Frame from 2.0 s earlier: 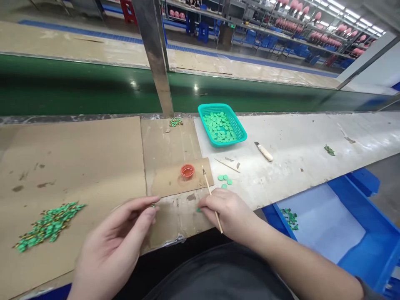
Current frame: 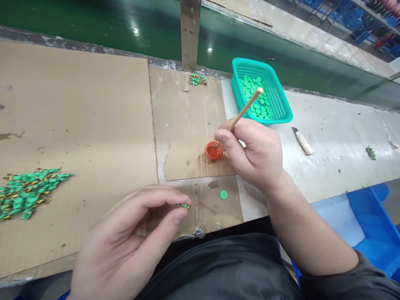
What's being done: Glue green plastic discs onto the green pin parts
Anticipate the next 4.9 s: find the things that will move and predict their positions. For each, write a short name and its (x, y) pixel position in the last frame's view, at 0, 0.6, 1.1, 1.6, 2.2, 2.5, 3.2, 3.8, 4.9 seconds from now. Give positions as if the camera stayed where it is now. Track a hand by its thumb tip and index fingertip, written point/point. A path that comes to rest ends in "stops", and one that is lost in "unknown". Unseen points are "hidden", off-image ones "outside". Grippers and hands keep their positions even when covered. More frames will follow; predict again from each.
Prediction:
thin wooden glue brush: (238, 118) (260, 113) (294, 191) (288, 178) (291, 177) (281, 168) (287, 192) (285, 194) (283, 178)
green and gold pin part: (184, 206) (185, 204) (205, 212) (208, 209) stops
left hand: (178, 207)/(175, 202) (179, 206)/(179, 201) (201, 221)/(223, 207) (204, 221)/(223, 202) (207, 222)/(223, 204) (203, 221)/(222, 204) (207, 223)/(221, 204) (208, 224)/(222, 205) (208, 220)/(223, 202)
right hand: (216, 132)/(222, 152) (231, 129)/(228, 147) (253, 198)/(244, 203) (251, 182)/(243, 182) (253, 178)/(245, 175) (249, 172)/(244, 173) (245, 194)/(240, 199) (241, 197)/(238, 202) (238, 188)/(238, 196)

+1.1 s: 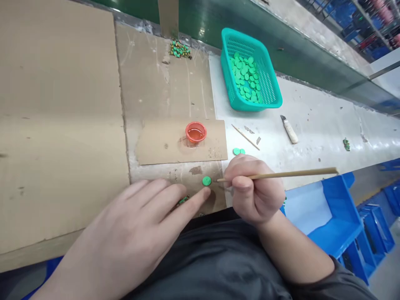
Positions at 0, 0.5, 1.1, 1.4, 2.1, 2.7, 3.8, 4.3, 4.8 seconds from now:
thin wooden glue brush: (276, 175) (272, 161) (274, 161) (265, 152) (269, 176) (267, 178) (267, 162) (278, 137) (242, 99)
left hand: (178, 209)/(203, 195) (182, 210)/(204, 190) (185, 211)/(205, 192) (181, 210)/(203, 192) (186, 212)/(203, 192) (186, 213)/(203, 194) (186, 209)/(204, 190) (178, 208)/(204, 191) (176, 209)/(205, 190)
right hand: (233, 182)/(224, 189) (233, 167)/(224, 167) (236, 163)/(228, 160) (232, 157)/(227, 159) (225, 179)/(220, 186) (221, 183)/(218, 188) (219, 173)/(219, 183) (237, 142)/(230, 154) (200, 115)/(205, 131)

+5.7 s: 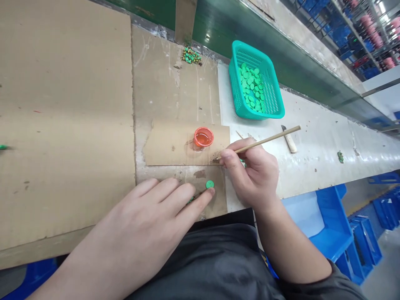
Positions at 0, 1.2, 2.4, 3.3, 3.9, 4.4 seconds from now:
thin wooden glue brush: (258, 143) (271, 183) (275, 179) (272, 186) (275, 173) (264, 174)
green and gold pin part: (191, 200) (194, 200) (193, 199) (209, 189) (216, 187) (218, 187)
left hand: (180, 211)/(207, 196) (186, 213)/(205, 196) (188, 212)/(207, 193) (203, 195)/(204, 187) (210, 187)/(215, 187) (214, 181)/(214, 191)
right hand: (222, 152)/(224, 166) (224, 189)/(223, 195) (227, 187)/(226, 193) (267, 185)/(268, 158) (262, 182)/(282, 178) (258, 184)/(257, 184)

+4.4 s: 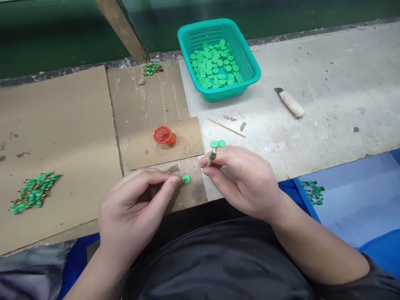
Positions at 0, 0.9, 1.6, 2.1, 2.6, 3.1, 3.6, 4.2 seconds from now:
thin wooden glue brush: (211, 158) (213, 160) (172, 140) (158, 152) (207, 128) (182, 142) (182, 146) hidden
left hand: (172, 175)/(178, 184) (179, 183)/(182, 187) (182, 179)/(182, 186) (183, 178)/(180, 185) (185, 178)/(183, 183) (182, 178)/(182, 181) stops
right hand: (205, 170)/(198, 171) (210, 173)/(201, 174) (185, 169)/(185, 178) (187, 174)/(182, 184) (199, 158)/(195, 161) (184, 171)/(192, 175) (187, 175)/(188, 179) unknown

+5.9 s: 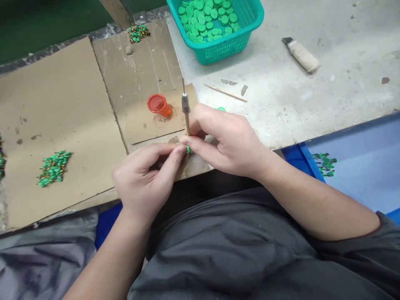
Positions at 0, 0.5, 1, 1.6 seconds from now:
thin wooden glue brush: (186, 115) (229, 78) (247, 102) (264, 100)
green plastic disc: (188, 150) (184, 154) (177, 171) (185, 163)
green and gold pin part: hidden (176, 150) (169, 162) (177, 154)
left hand: (180, 147)/(182, 151) (168, 145)/(173, 150) (151, 152)/(163, 158) (161, 143)/(171, 159)
right hand: (186, 136)/(192, 142) (200, 114)/(215, 123) (224, 121)/(239, 130) (247, 100)/(248, 123)

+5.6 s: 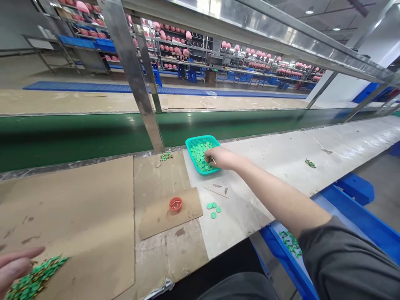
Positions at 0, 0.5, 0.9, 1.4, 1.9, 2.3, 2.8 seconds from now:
thin wooden glue brush: (213, 160) (222, 184) (216, 229) (220, 224) (214, 232) (212, 230) (216, 198)
green plastic disc: hidden hidden hidden (199, 233) (199, 238) (197, 238) (191, 244)
right hand: (206, 165)/(208, 163) (217, 194)/(215, 198) (203, 238)/(200, 244) (206, 229)/(199, 228) (200, 240)/(197, 238) (198, 239)/(198, 240) (203, 201)/(196, 201)

